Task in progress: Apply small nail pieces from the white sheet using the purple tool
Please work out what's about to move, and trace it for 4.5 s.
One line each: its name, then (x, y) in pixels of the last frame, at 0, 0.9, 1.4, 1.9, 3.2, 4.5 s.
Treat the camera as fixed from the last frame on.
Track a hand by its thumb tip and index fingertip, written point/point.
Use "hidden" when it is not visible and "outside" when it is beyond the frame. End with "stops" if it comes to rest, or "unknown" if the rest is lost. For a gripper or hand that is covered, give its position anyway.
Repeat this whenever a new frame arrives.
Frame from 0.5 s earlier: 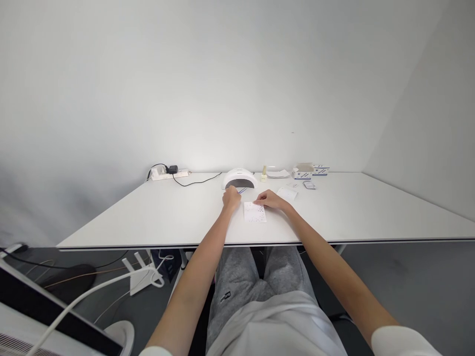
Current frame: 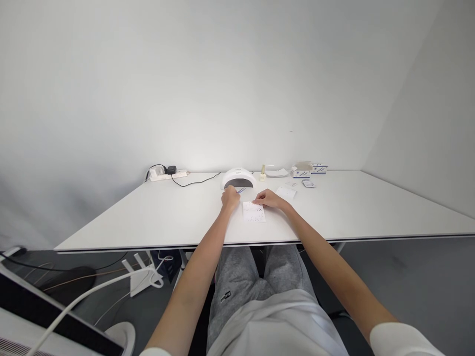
left hand: (238, 196)/(237, 194) (244, 193)/(243, 194) (247, 193)/(247, 193) unknown

